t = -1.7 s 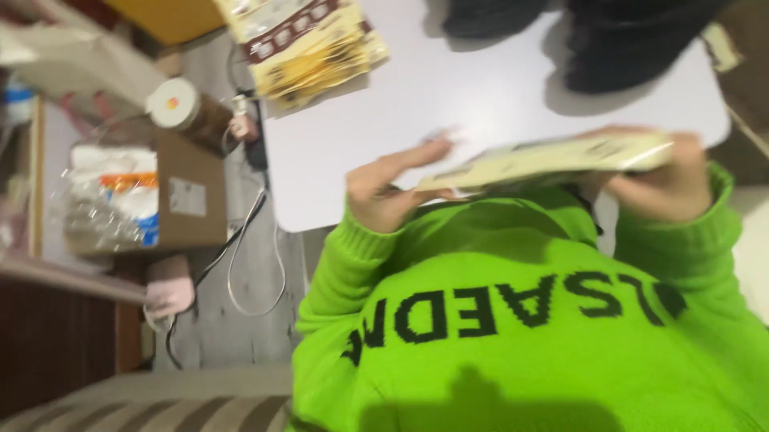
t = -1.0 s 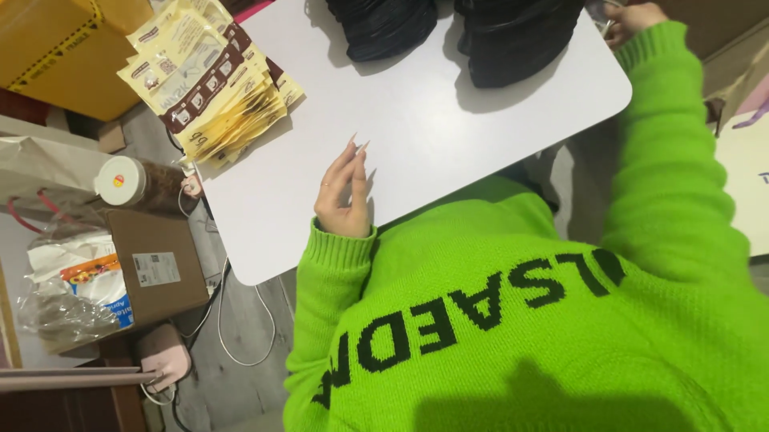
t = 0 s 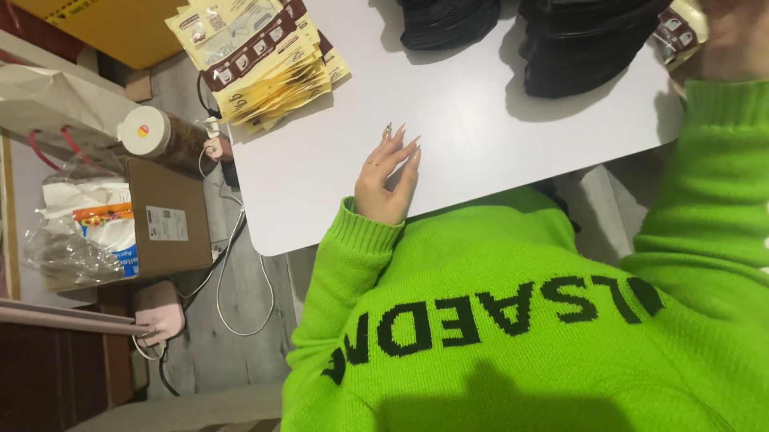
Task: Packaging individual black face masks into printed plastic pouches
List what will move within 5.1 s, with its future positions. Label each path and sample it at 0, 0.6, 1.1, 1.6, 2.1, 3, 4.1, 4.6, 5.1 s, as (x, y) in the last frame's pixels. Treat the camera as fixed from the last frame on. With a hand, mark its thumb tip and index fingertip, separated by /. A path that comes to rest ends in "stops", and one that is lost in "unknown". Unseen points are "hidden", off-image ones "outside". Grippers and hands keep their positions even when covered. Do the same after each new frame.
tall stack of black masks: (585, 43) (593, 34) (556, 49) (539, 52) stops
left hand: (417, 160)/(417, 143) (424, 160)/(420, 144) (423, 160)/(422, 141) (422, 161)/(422, 143) (425, 162)/(422, 140) (462, 174)/(449, 130) (466, 183)/(456, 153) (468, 185)/(457, 152) (471, 189)/(459, 150)
right hand: (747, 4)/outside (643, 23)/(636, 2) (606, 76)/(611, 34) (549, 117)/(563, 72) (536, 124)/(589, 86) (416, 212)/(395, 185) (419, 199)/(404, 175) (423, 205)/(410, 165) (428, 200)/(417, 166)

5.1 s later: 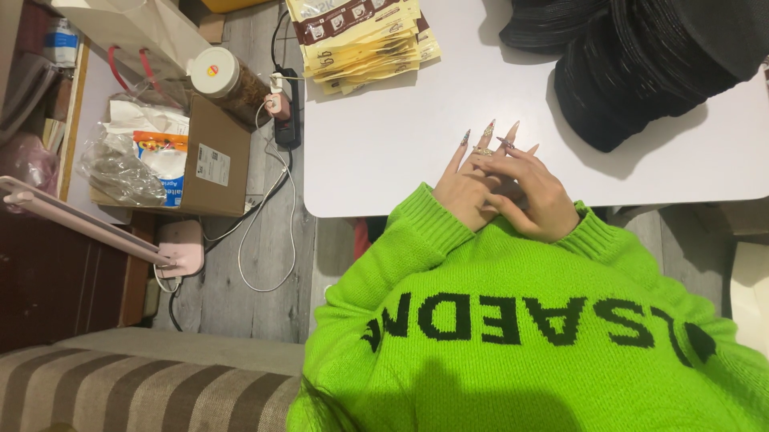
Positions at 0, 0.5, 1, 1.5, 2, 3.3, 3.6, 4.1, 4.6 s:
left hand: (523, 198)/(519, 158) (524, 204)/(522, 164) (531, 206)/(530, 167) (528, 202)/(531, 160) (520, 206)/(523, 175) (519, 217)/(506, 200) (515, 217)/(507, 201) stops
right hand: (485, 197)/(484, 162) (478, 199)/(474, 159) (487, 199)/(482, 175) (491, 199)/(484, 178) (485, 212)/(479, 178) (495, 218)/(483, 190) (495, 218)/(482, 190) (488, 220)/(479, 184) (494, 220)/(487, 186)

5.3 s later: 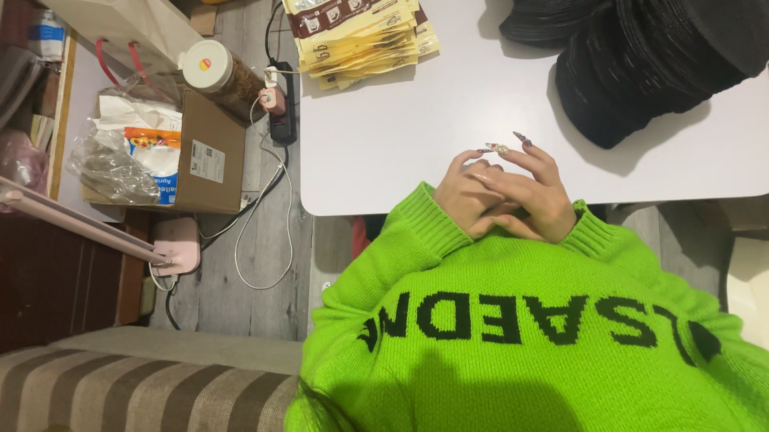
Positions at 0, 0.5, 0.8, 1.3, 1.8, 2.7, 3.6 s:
left hand: (516, 216)/(511, 202) (517, 221)/(514, 207) stops
right hand: (493, 219)/(485, 180) (490, 225)/(479, 178) (501, 227)/(494, 186) (506, 229)/(495, 183) (503, 232)/(493, 181) stops

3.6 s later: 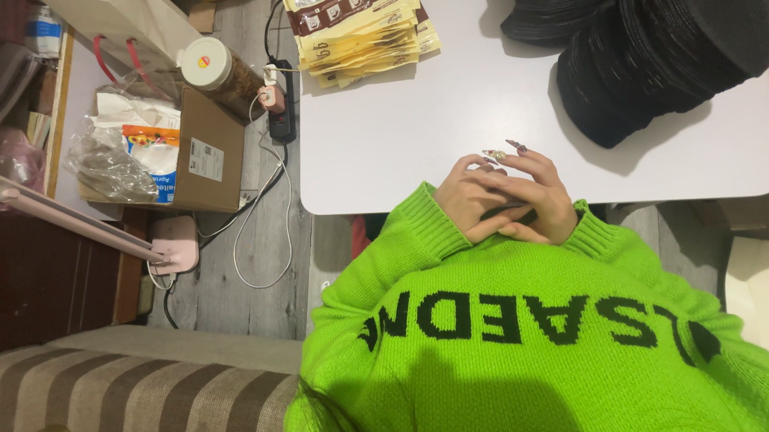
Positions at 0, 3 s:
left hand: (519, 226)/(516, 211) (490, 182)/(493, 152)
right hand: (501, 231)/(499, 181) (559, 146)/(547, 147)

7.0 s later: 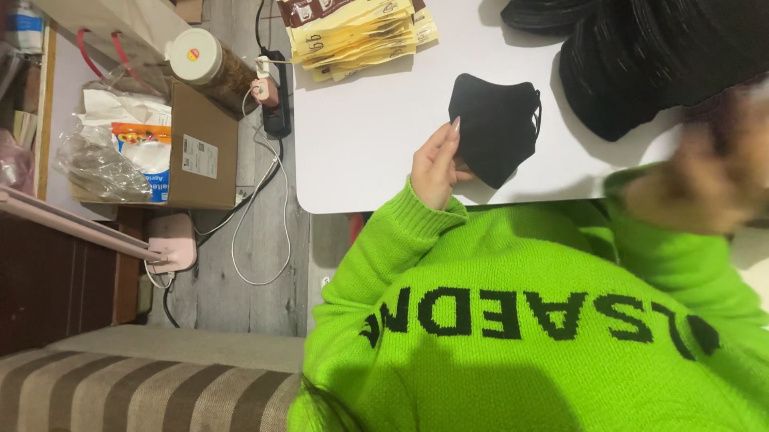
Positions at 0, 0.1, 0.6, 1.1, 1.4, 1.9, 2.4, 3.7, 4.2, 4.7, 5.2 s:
black face mask: (494, 126) (495, 127) (469, 127) (465, 128) (485, 133) (496, 125) (494, 124) (500, 130) stops
black face mask: (723, 114) (591, 98) (513, 110) (506, 115) (503, 116) hidden hidden hidden hidden hidden hidden
left hand: (450, 137)/(459, 118) (454, 137)/(459, 116) (456, 137)/(462, 116) (455, 134)/(468, 117) (459, 137)/(469, 118) (462, 133)/(470, 115) (457, 133)/(467, 115) (464, 136)/(469, 118) stops
right hand: (641, 123)/(619, 130) (565, 128)/(560, 130) (507, 163)/(484, 142) (506, 163)/(481, 149) (503, 164)/(476, 153) (497, 171)/(468, 159) (494, 175)/(466, 160) unknown

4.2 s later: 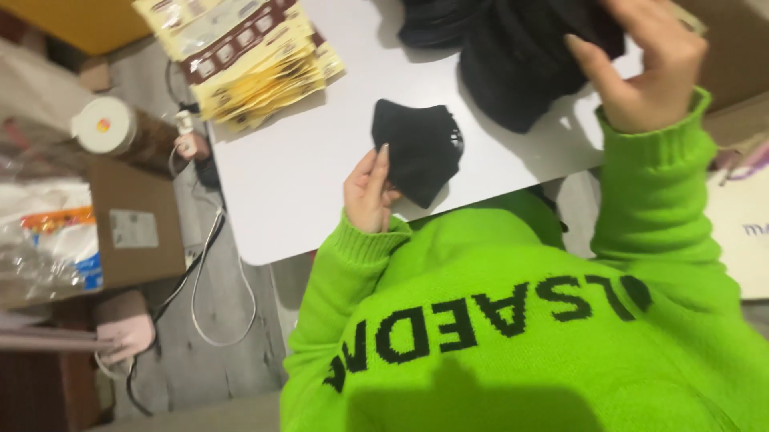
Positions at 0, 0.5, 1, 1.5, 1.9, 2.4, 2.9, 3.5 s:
black face mask: (417, 149) (417, 150) (421, 149) (416, 142) (382, 138) (383, 136) (405, 146) (409, 142)
black face mask: (583, 24) (588, 21) (585, 25) (478, 91) (411, 134) (410, 137) (409, 138) hidden
right hand: (575, 31)/outside (571, 40)/(602, 3) (616, 9)/outside (591, 80)/(596, 74) (418, 179)/(405, 173) (422, 186)/(404, 177) stops

